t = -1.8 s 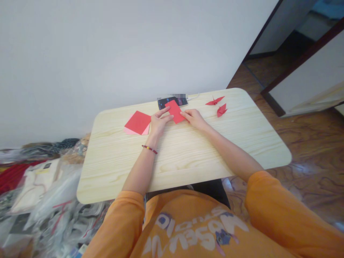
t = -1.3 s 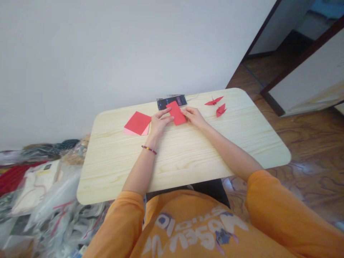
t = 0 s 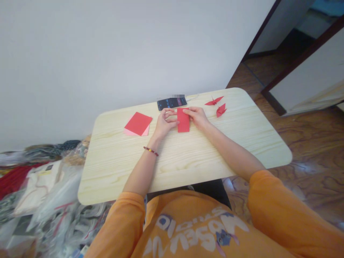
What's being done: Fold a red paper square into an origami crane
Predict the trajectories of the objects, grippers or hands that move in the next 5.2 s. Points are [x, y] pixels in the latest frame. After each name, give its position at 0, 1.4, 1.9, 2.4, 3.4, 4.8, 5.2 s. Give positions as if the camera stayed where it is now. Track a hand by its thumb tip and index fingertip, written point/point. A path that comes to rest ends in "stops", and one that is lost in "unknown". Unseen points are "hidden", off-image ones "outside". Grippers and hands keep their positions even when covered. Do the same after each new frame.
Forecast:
folded red paper sheet: [183, 120] [180, 122] [178, 116] [177, 122] [175, 117] [180, 117] [177, 113]
left hand: [181, 122]/[174, 113] [176, 114]/[169, 111] [171, 111]/[165, 110] [178, 116]/[171, 109] [173, 113]/[170, 111] [183, 123]/[178, 115] [181, 117]/[175, 113]
right hand: [182, 111]/[183, 113] [179, 109]/[187, 118] [179, 109]/[183, 117] [178, 116]/[181, 117] [180, 111]/[181, 111] stops

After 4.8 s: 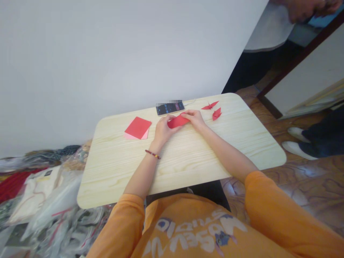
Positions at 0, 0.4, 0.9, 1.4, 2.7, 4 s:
left hand: [181, 127]/[177, 119] [179, 121]/[173, 117] [179, 121]/[173, 116] [177, 120]/[168, 111] [173, 118]/[173, 115] [175, 117]/[173, 117]

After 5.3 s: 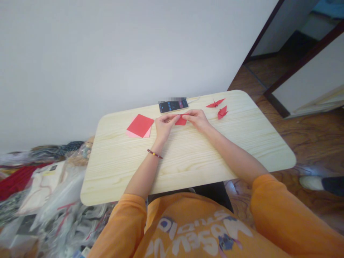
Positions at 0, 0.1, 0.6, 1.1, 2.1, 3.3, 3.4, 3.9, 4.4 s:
left hand: [180, 116]/[178, 115] [180, 116]/[178, 115] [179, 115]/[177, 115] [177, 114]/[174, 115] [172, 113]/[170, 114] [179, 115]/[178, 115] [179, 116]/[178, 116] [174, 114]/[172, 115] [174, 114]/[172, 114]

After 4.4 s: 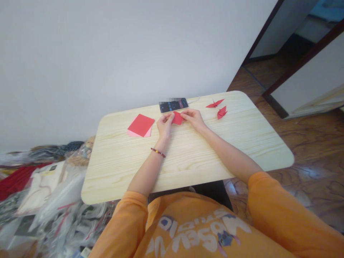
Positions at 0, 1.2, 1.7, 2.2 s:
left hand: [175, 114]/[173, 114] [181, 119]/[178, 109] [182, 120]/[180, 111] [176, 114]/[169, 114]

